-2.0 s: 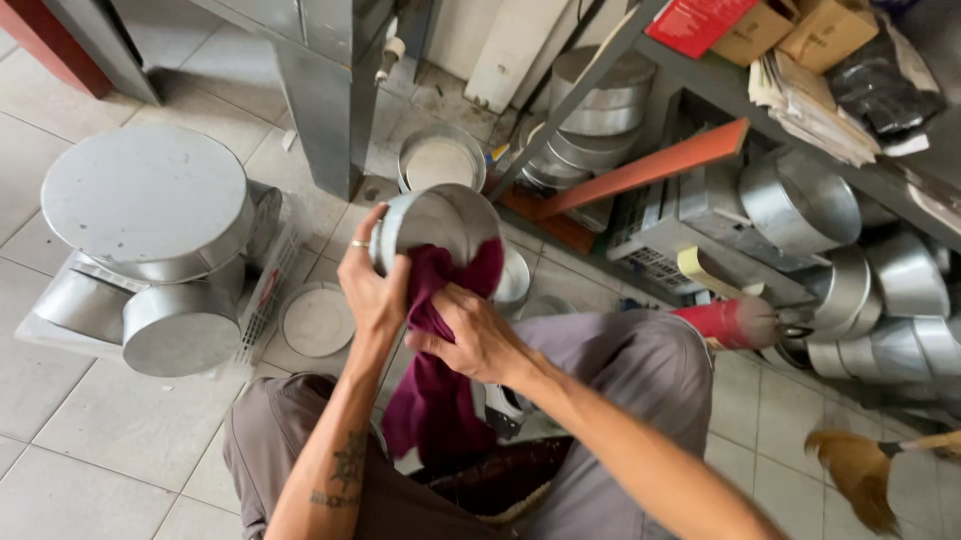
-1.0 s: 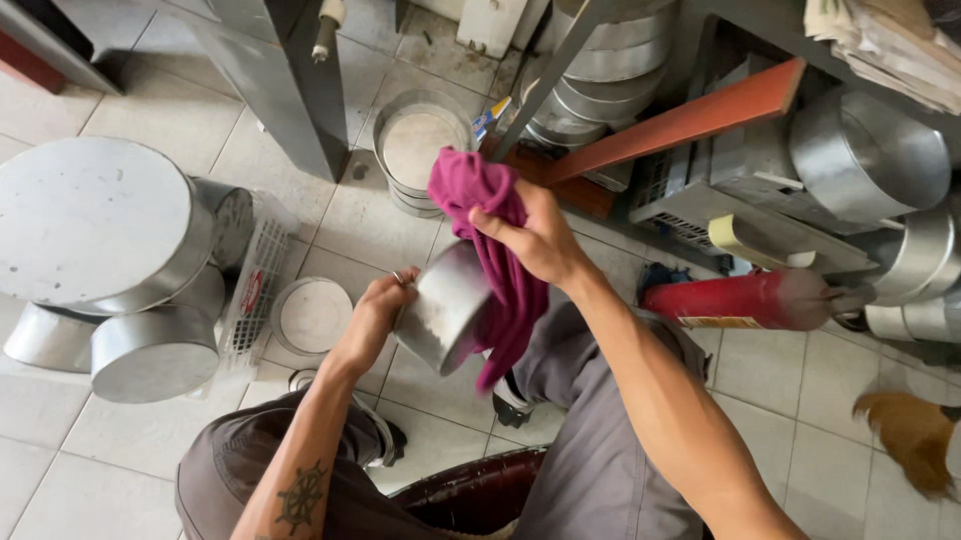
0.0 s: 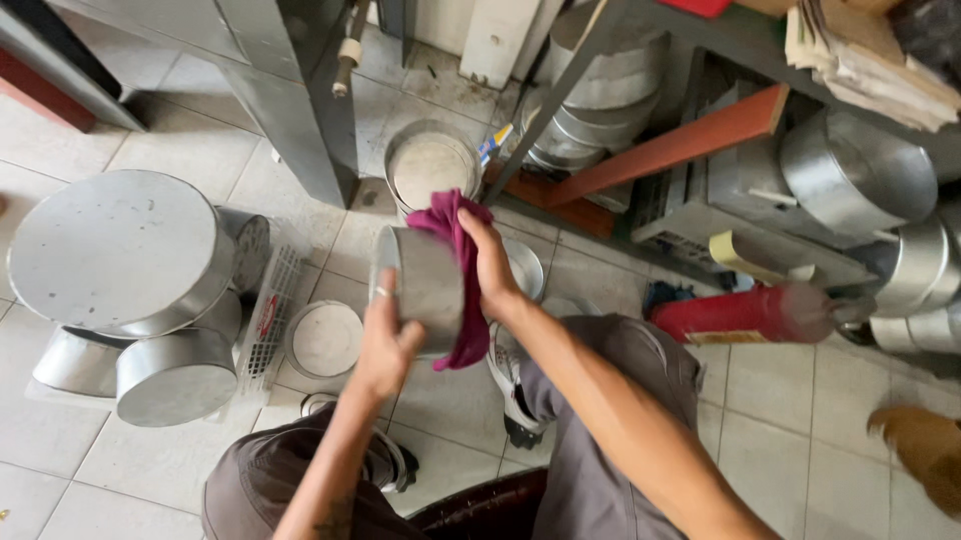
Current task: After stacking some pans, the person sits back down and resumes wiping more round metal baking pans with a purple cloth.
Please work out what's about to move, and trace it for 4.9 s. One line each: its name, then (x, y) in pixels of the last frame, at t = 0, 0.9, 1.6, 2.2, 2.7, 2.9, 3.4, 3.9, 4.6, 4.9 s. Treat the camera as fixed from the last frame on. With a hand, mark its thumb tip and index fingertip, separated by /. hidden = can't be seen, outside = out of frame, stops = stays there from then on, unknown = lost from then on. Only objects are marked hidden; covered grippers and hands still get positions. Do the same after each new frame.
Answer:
purple cloth: (459, 262) (430, 234) (431, 259) (460, 245) (475, 240) (415, 266) (433, 255) (446, 348) (445, 268) (438, 253)
round metal baking pan: (419, 291) (420, 304) (407, 322) (442, 300) (419, 314) (399, 329) (402, 331) (403, 275) (388, 287) (430, 327)
left hand: (427, 330)/(401, 269) (421, 313)/(418, 344) (389, 288)/(397, 322) (410, 328)/(411, 359) (395, 307)/(405, 329) (375, 305)/(383, 329) (393, 305)/(404, 326) (362, 311)/(384, 338) (364, 308)/(391, 325) (394, 316)/(399, 350)
right hand: (450, 218)/(440, 219) (429, 223)/(441, 253) (416, 308)/(414, 286) (455, 210)/(439, 215) (453, 289)/(443, 292) (420, 318)/(418, 314) (405, 342)/(407, 328) (443, 272)/(429, 296) (396, 348)/(402, 364) (437, 266)/(437, 267)

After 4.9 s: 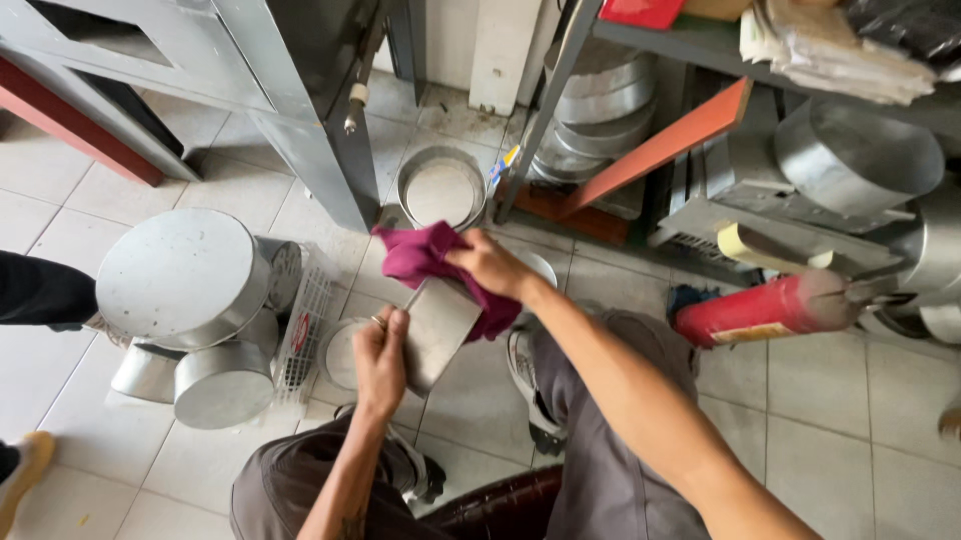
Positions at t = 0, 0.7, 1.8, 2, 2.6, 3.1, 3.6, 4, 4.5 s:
purple cloth: (438, 262) (457, 268) (429, 346) (422, 346) (449, 363) (421, 335) (391, 256) (379, 219) (467, 178)
round metal baking pan: (435, 330) (426, 244) (411, 283) (406, 296) (385, 288) (384, 288) (313, 351) (378, 348) (425, 276)
left hand: (403, 321)/(408, 352) (352, 264)/(365, 254) (403, 293)/(366, 262) (406, 302)/(366, 264) (360, 297)/(324, 263) (338, 299)/(283, 269) (284, 358)/(310, 388) (375, 375)/(377, 379) (422, 323)/(429, 290)
right hand: (437, 273)/(439, 275) (423, 299)/(443, 321) (417, 316)/(410, 317) (431, 318)/(431, 321) (423, 340)/(419, 343) (437, 386)/(431, 354) (373, 237)/(378, 233) (411, 226)/(403, 230) (472, 178)/(482, 188)

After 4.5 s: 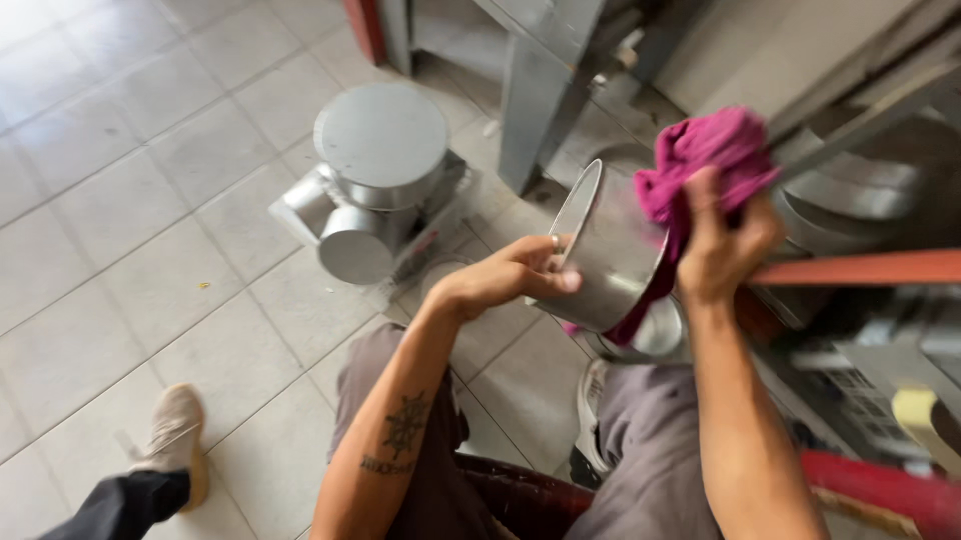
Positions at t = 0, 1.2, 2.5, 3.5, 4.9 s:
purple cloth: (703, 177) (622, 212) (576, 327) (561, 320) (652, 323)
round metal baking pan: (604, 247) (580, 259) (535, 285) (556, 266) (539, 313)
left hand: (579, 287)/(595, 263) (538, 260)/(544, 265) (498, 261)/(501, 284) (536, 266)/(528, 290) (509, 275)/(493, 279)
right hand: (710, 179)/(710, 194) (641, 199)/(629, 218) (625, 257)/(588, 266) (607, 219)/(590, 225) (649, 222)/(613, 261)

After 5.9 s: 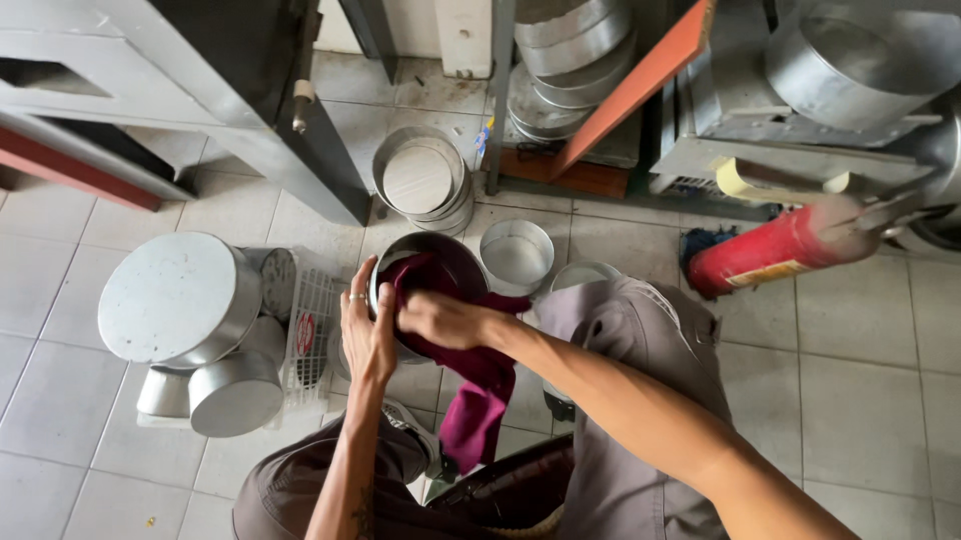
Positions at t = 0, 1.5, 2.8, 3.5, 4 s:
purple cloth: (466, 360) (390, 295) (441, 339) (442, 296) (484, 285)
round metal baking pan: (426, 285) (366, 265) (370, 268) (389, 289) (424, 321)
left hand: (388, 294)/(374, 266) (333, 294)/(290, 252) (336, 276)/(307, 239) (344, 272)/(352, 262) (407, 311)/(396, 340)
right hand: (401, 334)/(425, 350) (411, 335)/(395, 302) (427, 300)/(416, 291) (454, 374)/(424, 349) (453, 284)/(443, 245)

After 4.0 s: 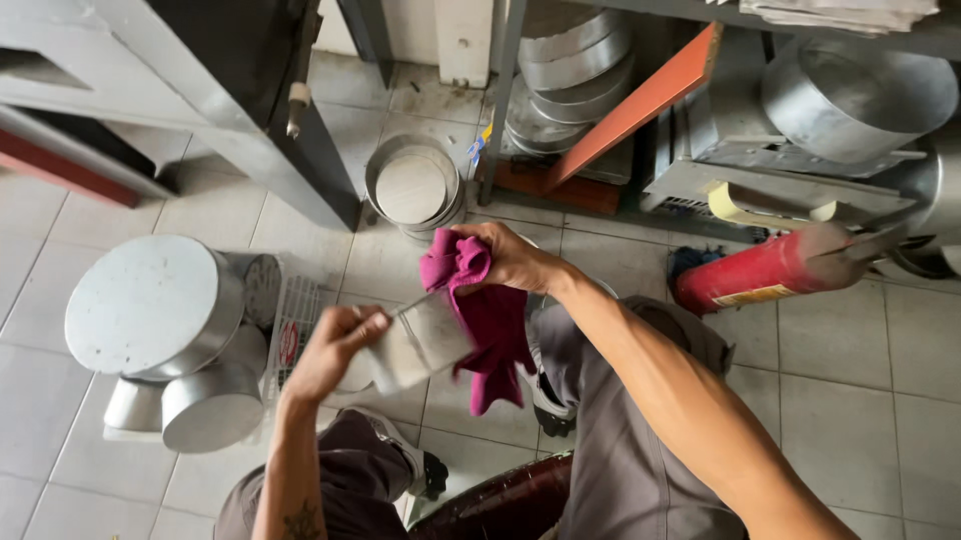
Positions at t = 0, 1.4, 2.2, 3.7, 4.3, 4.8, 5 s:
purple cloth: (480, 307) (382, 310) (447, 295) (383, 323) (412, 345) (438, 275) (440, 263)
round metal baking pan: (416, 342) hidden (293, 405) (315, 372) (249, 449) outside (171, 374)
left hand: (399, 331)/(386, 361) (342, 336)/(361, 366) (370, 345)/(380, 360) (318, 316)/(343, 333) (327, 331)/(352, 350) (336, 341)/(347, 369) (320, 350)/(309, 372)
right hand: (448, 306)/(439, 266) (374, 273)/(392, 301) (423, 241)/(408, 244) (363, 328)/(376, 333) (405, 283)/(386, 289) (420, 227)/(416, 235) (440, 236)/(441, 238)

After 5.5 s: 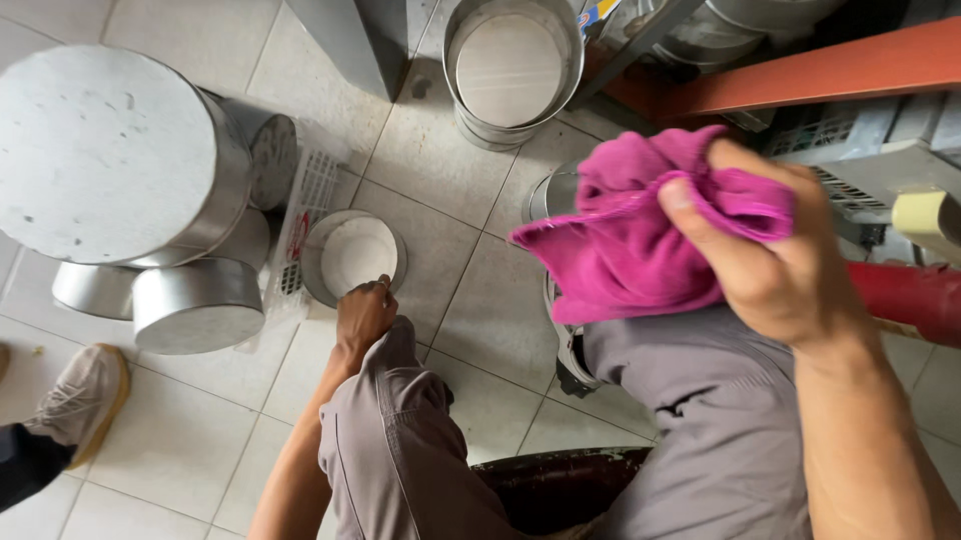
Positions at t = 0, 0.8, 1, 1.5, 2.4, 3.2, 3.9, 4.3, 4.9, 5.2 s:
purple cloth: (646, 233) (667, 223) (662, 228) (687, 224) (728, 202) (921, 112) (791, 235) (539, 307) (560, 268) (592, 279)
round metal baking pan: (559, 202) (559, 202) (559, 202) (559, 202) (559, 202) (559, 206) (553, 197) (465, 256) (481, 278) (500, 260)
left hand: (386, 305)/(386, 298) (389, 318)/(395, 299) (403, 324)/(394, 295) (390, 312)/(393, 302) (421, 276)/(397, 271) (549, 254)/(551, 255) (520, 225)/(521, 197) (497, 294)/(495, 321) (486, 290)/(505, 265) (543, 282)/(546, 237)
right hand: (668, 204)/(691, 239) (696, 195)/(700, 206) (692, 202)/(683, 209) (719, 204)/(751, 243) (762, 169)/(753, 198) outside/(906, 113) (802, 225)/(780, 258) (505, 241)/(507, 245) (586, 196)/(596, 211) (702, 142)/(631, 131)

